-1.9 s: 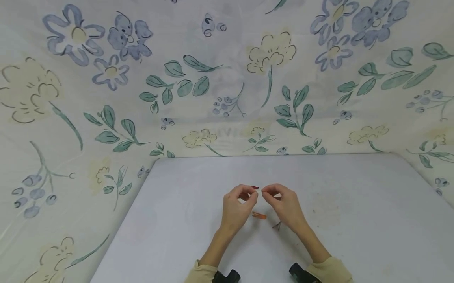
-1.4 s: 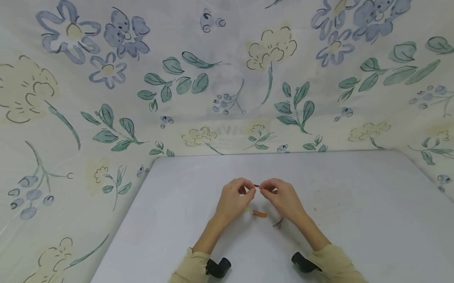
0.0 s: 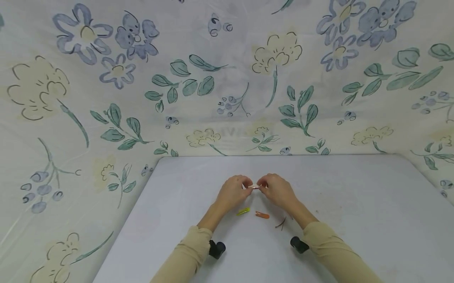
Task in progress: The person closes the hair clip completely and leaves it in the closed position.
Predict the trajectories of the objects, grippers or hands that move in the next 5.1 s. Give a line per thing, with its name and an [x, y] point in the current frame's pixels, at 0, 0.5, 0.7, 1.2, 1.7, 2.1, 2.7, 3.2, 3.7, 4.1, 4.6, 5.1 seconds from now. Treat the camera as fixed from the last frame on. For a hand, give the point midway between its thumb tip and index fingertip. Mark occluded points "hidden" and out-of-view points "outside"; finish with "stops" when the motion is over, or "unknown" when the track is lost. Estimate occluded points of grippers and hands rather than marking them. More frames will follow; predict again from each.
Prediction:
left hand: [240, 186] [241, 188] [241, 189] [240, 191] [240, 191] [240, 191] [240, 192] [240, 191] [240, 192] [247, 199] [260, 210] [266, 217]
right hand: [247, 187] [248, 189] [248, 189] [248, 191] [248, 192] [249, 192] [249, 193] [250, 192] [255, 193] [258, 197] [266, 206] [272, 213]

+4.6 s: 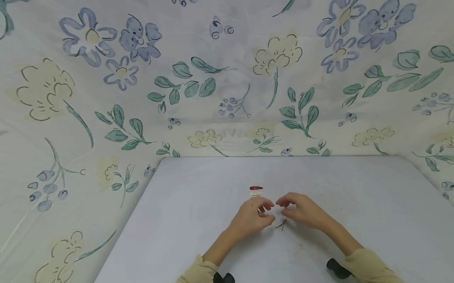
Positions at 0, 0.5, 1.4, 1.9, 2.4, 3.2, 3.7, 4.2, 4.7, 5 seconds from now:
dark red snap hair clip: [282, 225] [282, 225] [282, 224] [282, 223] [281, 222] [280, 221] [279, 218] [276, 213] [273, 209] [271, 204]
left hand: [260, 210] [266, 218] [267, 223] [266, 225] [265, 224] [264, 222] [262, 219] [260, 213] [257, 209] [255, 203]
right hand: [266, 207] [272, 214] [274, 219] [274, 218] [274, 218] [273, 217] [272, 215] [269, 211] [265, 207] [264, 202]

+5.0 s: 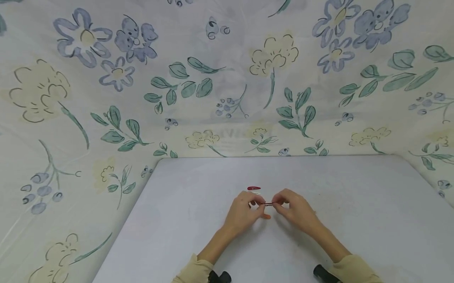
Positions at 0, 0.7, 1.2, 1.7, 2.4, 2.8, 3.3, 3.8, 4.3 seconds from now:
dark red snap hair clip: [269, 204] [267, 197] stops
left hand: [252, 203] [251, 195] stops
right hand: [261, 203] [259, 196] stops

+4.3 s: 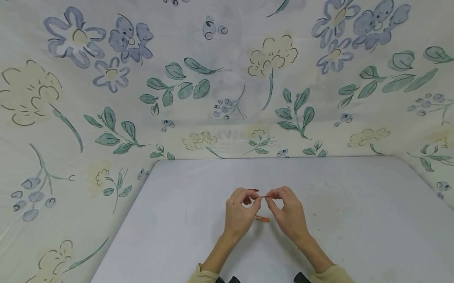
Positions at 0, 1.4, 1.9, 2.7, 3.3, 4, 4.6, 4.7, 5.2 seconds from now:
dark red snap hair clip: [263, 197] [262, 197] [262, 197] [262, 197] [262, 195] [266, 181] [269, 178] [269, 177] [269, 182]
left hand: [248, 197] [247, 197] [246, 197] [247, 197] [247, 195] [249, 181] [253, 177] [253, 176] [254, 183]
right hand: [255, 197] [253, 198] [253, 197] [253, 198] [253, 195] [255, 182] [259, 178] [259, 178] [260, 182]

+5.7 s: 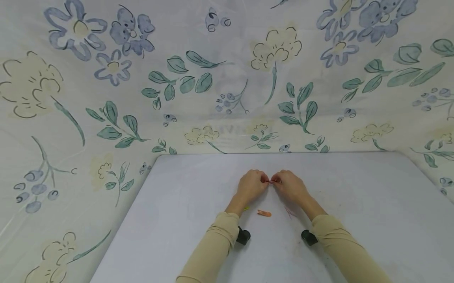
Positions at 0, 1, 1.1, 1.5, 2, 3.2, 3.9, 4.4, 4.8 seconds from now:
left hand: [255, 182] [255, 182] [254, 181] [253, 180] [251, 182] [246, 199] [248, 209] stops
right hand: [262, 182] [261, 184] [261, 183] [260, 184] [256, 185] [255, 202] [255, 210] [255, 213] [256, 215]

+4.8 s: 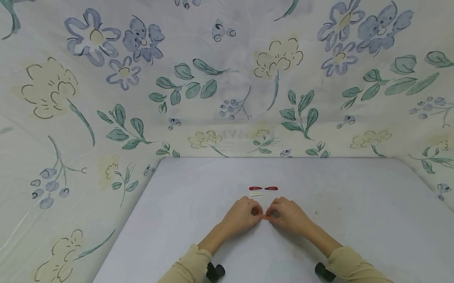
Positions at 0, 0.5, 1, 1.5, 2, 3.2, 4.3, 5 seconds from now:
orange snap hair clip: [265, 216] [265, 217] [264, 214] [264, 208] [264, 203] [264, 196] [264, 189] [266, 188]
left hand: [250, 214] [250, 214] [250, 211] [249, 206] [248, 200] [248, 194] [249, 189] [251, 188]
right hand: [258, 217] [257, 217] [255, 214] [256, 210] [256, 204] [256, 195] [257, 188] [258, 187]

